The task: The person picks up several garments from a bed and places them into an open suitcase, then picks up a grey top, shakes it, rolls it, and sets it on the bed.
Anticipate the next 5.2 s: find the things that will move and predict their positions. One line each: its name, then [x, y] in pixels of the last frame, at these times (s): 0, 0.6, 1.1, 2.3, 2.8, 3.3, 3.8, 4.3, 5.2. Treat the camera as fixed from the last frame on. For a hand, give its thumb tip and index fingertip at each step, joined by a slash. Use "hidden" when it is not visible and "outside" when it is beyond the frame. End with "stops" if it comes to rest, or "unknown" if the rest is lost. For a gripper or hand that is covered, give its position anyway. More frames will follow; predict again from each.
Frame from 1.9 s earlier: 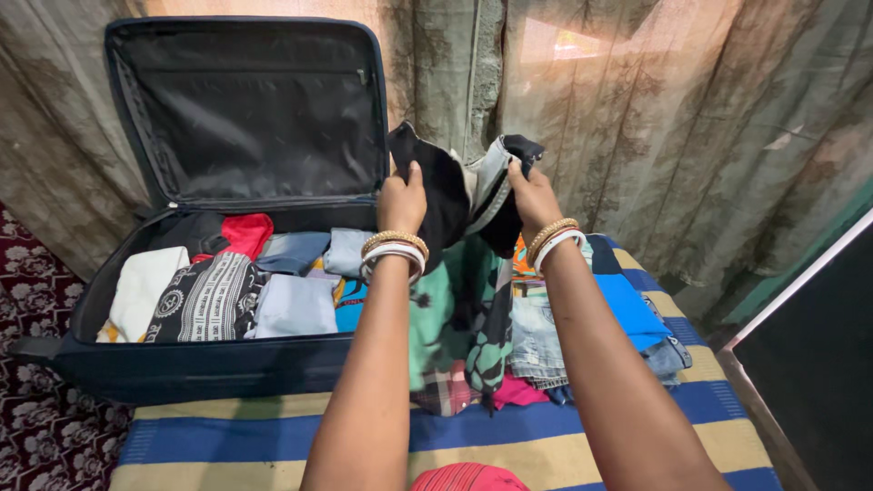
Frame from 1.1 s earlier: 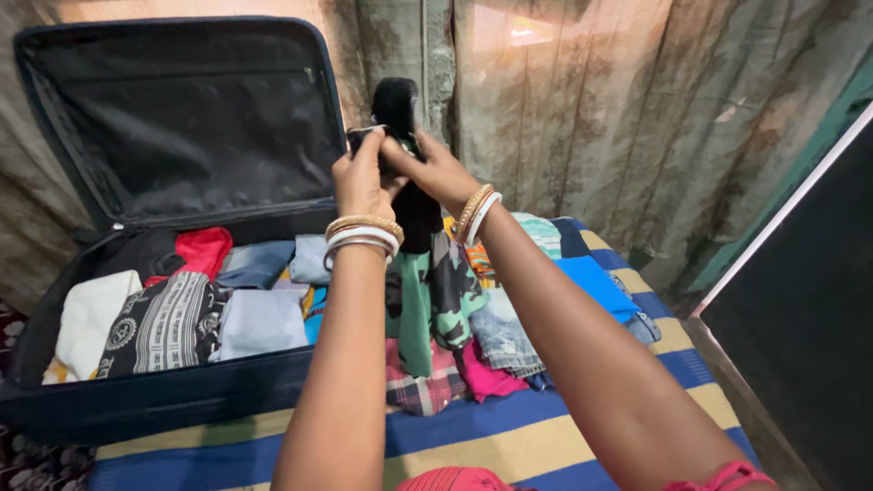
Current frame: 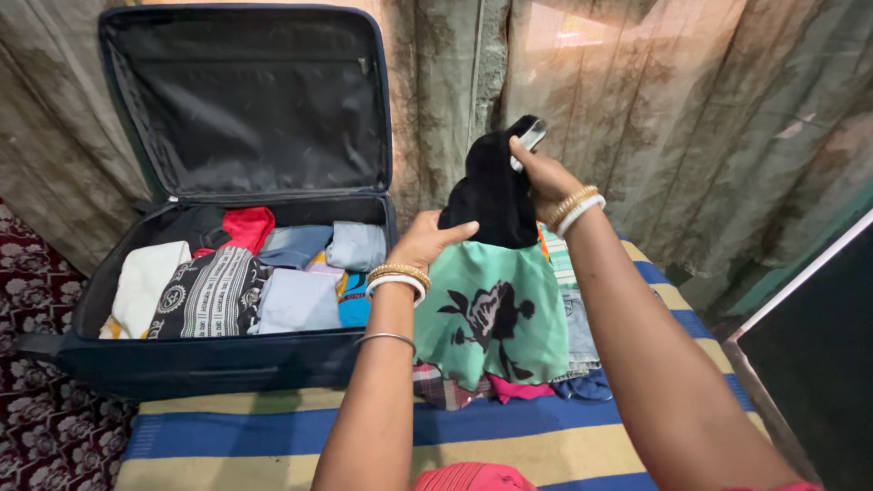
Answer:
green and black floral dress: [491, 266] [471, 270] [478, 269] [462, 255] [469, 234] [450, 249] [450, 239] [473, 260] [456, 310]
left hand: [476, 227]/[477, 224] [450, 201]/[454, 199] [464, 227]/[456, 200] [429, 185]/[432, 195] [458, 202]/[442, 195] [444, 201]/[434, 202] [402, 221]/[415, 245] [436, 256]/[448, 255] [442, 338]/[400, 345]
right hand: [512, 138]/[492, 156] [471, 251]/[475, 196] [481, 225]/[475, 210] [464, 207]/[467, 204] [472, 196]/[481, 189] [456, 209]/[468, 190] [493, 226]/[510, 204] [482, 312]/[470, 227] [465, 340]/[449, 301]

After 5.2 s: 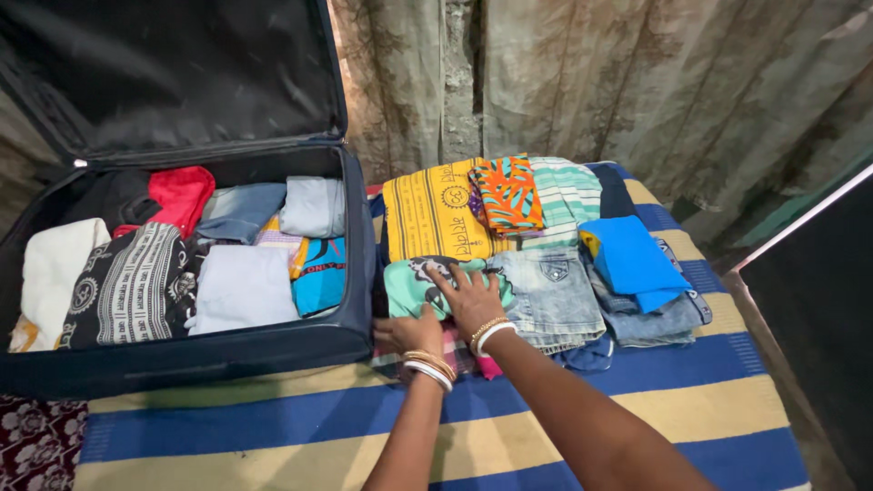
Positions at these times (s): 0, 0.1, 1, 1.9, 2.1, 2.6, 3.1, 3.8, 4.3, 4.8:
green and black floral dress: [434, 284] [435, 285] [432, 296] [451, 302] stops
left hand: [425, 305]/[379, 314] [432, 306]/[387, 282] [456, 351]/[413, 288] [438, 306]/[411, 265] [417, 283]/[390, 234] [333, 281]/[305, 224] [282, 284]/[257, 230] [304, 244]/[284, 204] [326, 234]/[306, 202] [337, 250]/[324, 211]
right hand: [449, 311]/[428, 268] [438, 312]/[428, 270] [441, 323]/[438, 288] [434, 271]/[429, 255] [410, 254]/[406, 235] [326, 235]/[326, 215] [292, 255]/[297, 236] [308, 235]/[313, 216] [327, 236]/[333, 208] [329, 249]/[332, 208]

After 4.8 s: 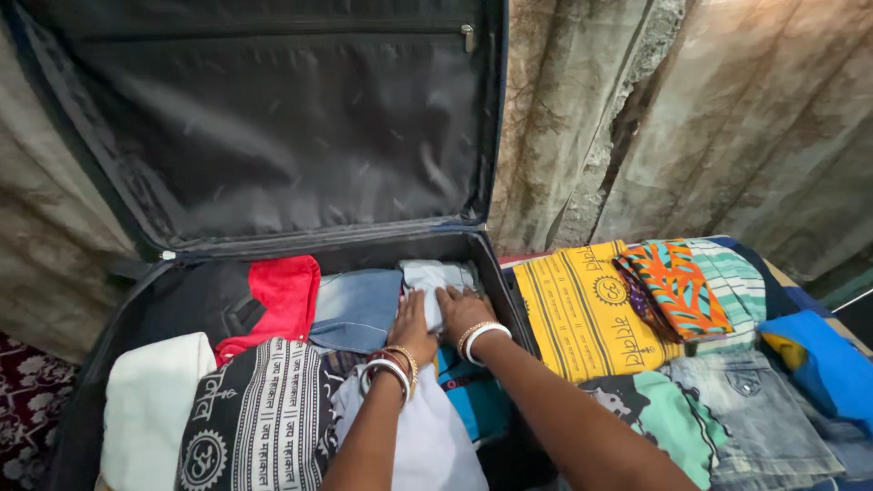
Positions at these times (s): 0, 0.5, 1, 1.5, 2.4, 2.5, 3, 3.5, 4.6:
light grey top: [436, 284] [442, 294] [456, 343] [513, 355] [724, 456] [717, 448] [678, 454] [644, 416] outside
left hand: [435, 335]/[419, 289] [442, 326]/[427, 290] [378, 298]/[383, 303] [436, 308]/[436, 312] [677, 185]/[683, 186] [680, 192]/[687, 191] [630, 147]/[623, 150] [546, 145]/[552, 139] [651, 233]/[649, 236]
right hand: [440, 339]/[440, 290] [450, 325]/[454, 313] [477, 280]/[467, 279] [553, 280]/[542, 288] [698, 325]/[667, 277] [684, 295]/[663, 271] [663, 285]/[679, 258] [665, 241]/[679, 213] [646, 267]/[628, 243]

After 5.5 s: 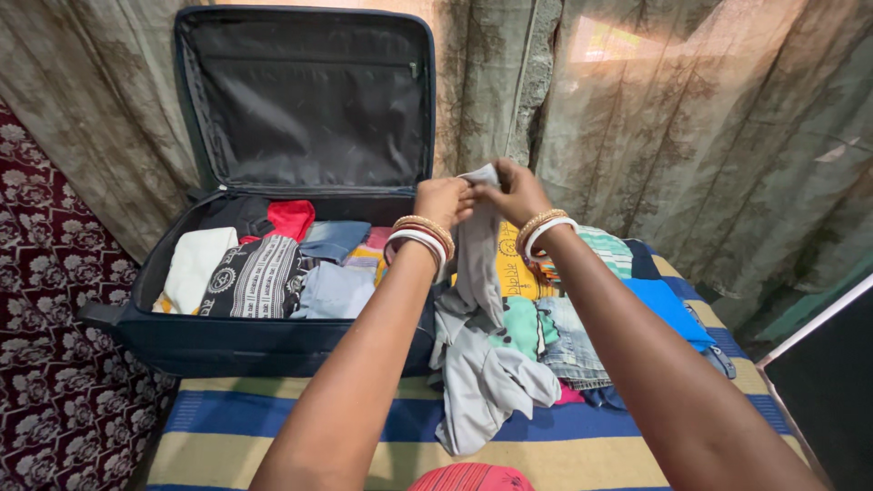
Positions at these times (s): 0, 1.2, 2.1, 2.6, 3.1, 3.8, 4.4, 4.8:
light grey top: [476, 314] [478, 291] [478, 284] [485, 280] [478, 284] [489, 285] [493, 286] [486, 282]
left hand: [466, 182]/[471, 184] [445, 202]/[441, 212] [469, 195]/[465, 180] [477, 185]/[490, 187] [450, 127]/[458, 139] [451, 135]/[467, 152] [456, 151]/[471, 158] [448, 119]/[468, 143]
right hand: [477, 190]/[483, 179] [529, 176]/[524, 175] [504, 150]/[495, 137] [540, 127]/[528, 129] [494, 200]/[484, 205] [534, 143]/[516, 151] [516, 143]/[494, 153] [515, 161]/[504, 170]

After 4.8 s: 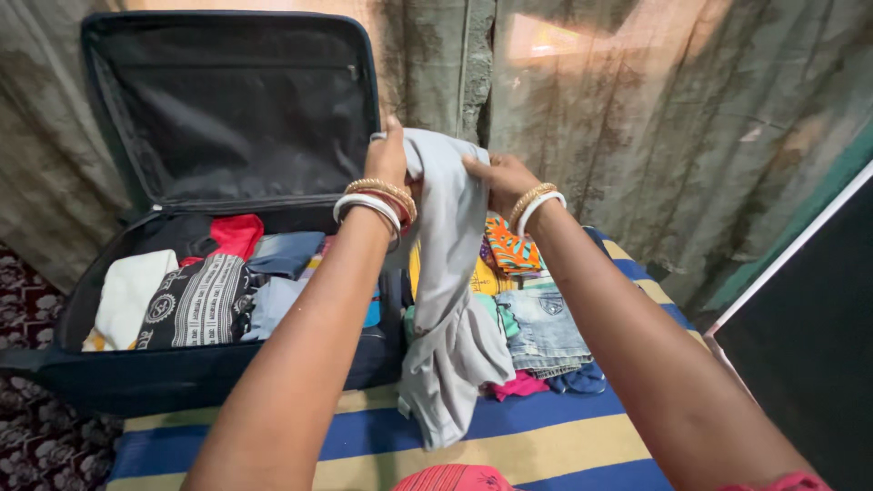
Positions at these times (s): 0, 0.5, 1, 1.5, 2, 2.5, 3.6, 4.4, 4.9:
light grey top: [447, 280] [464, 267] [454, 262] [445, 269] [455, 271] [453, 262] [452, 235] [455, 239] [441, 231]
left hand: [393, 117]/[417, 141] [433, 152]/[449, 149] [408, 129]/[427, 135] [411, 158]/[422, 160] [410, 162]/[416, 183] [421, 189]/[400, 159] [420, 155]/[415, 158] [427, 147]/[430, 156] [434, 129]/[426, 127]
right hand: [465, 156]/[455, 166] [493, 111]/[476, 118] [476, 152]/[466, 160] [463, 153]/[455, 154] [461, 166]/[463, 177] [478, 147]/[474, 155] [460, 156]/[471, 139] [434, 150]/[448, 134] [457, 128]/[454, 119]

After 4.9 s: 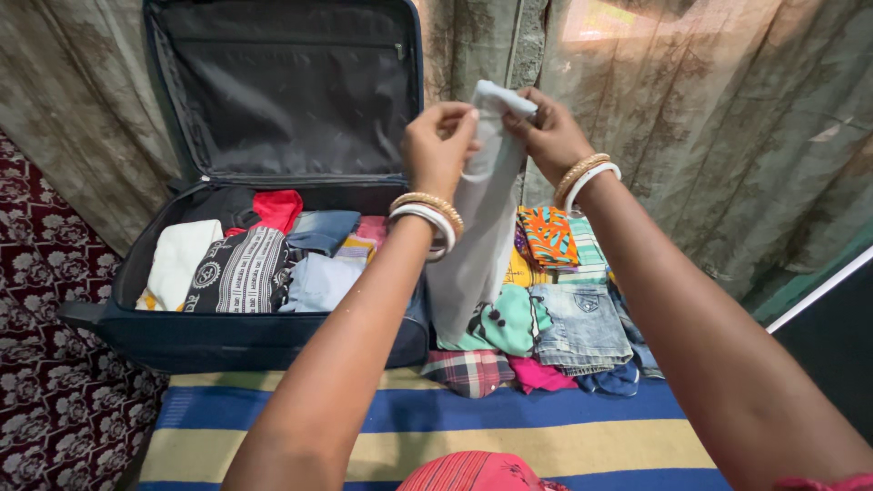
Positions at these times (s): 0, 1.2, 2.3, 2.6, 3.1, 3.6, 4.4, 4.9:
light grey top: [477, 221] [478, 283] [495, 260] [482, 254] [483, 246] [494, 218] [421, 187] [435, 184]
left hand: [478, 115]/[470, 114] [483, 190]/[494, 197] [488, 199]/[462, 177] [484, 207]/[476, 205] [447, 173]/[457, 204] [475, 180]/[449, 186] [394, 182]/[407, 198] [416, 181]/[435, 186]
right hand: [502, 115]/[499, 106] [482, 200]/[470, 154] [488, 218]/[488, 180] [480, 182]/[486, 154] [476, 192]/[475, 197] [495, 168]/[504, 173] [426, 213]/[441, 179] [478, 181]/[469, 208]

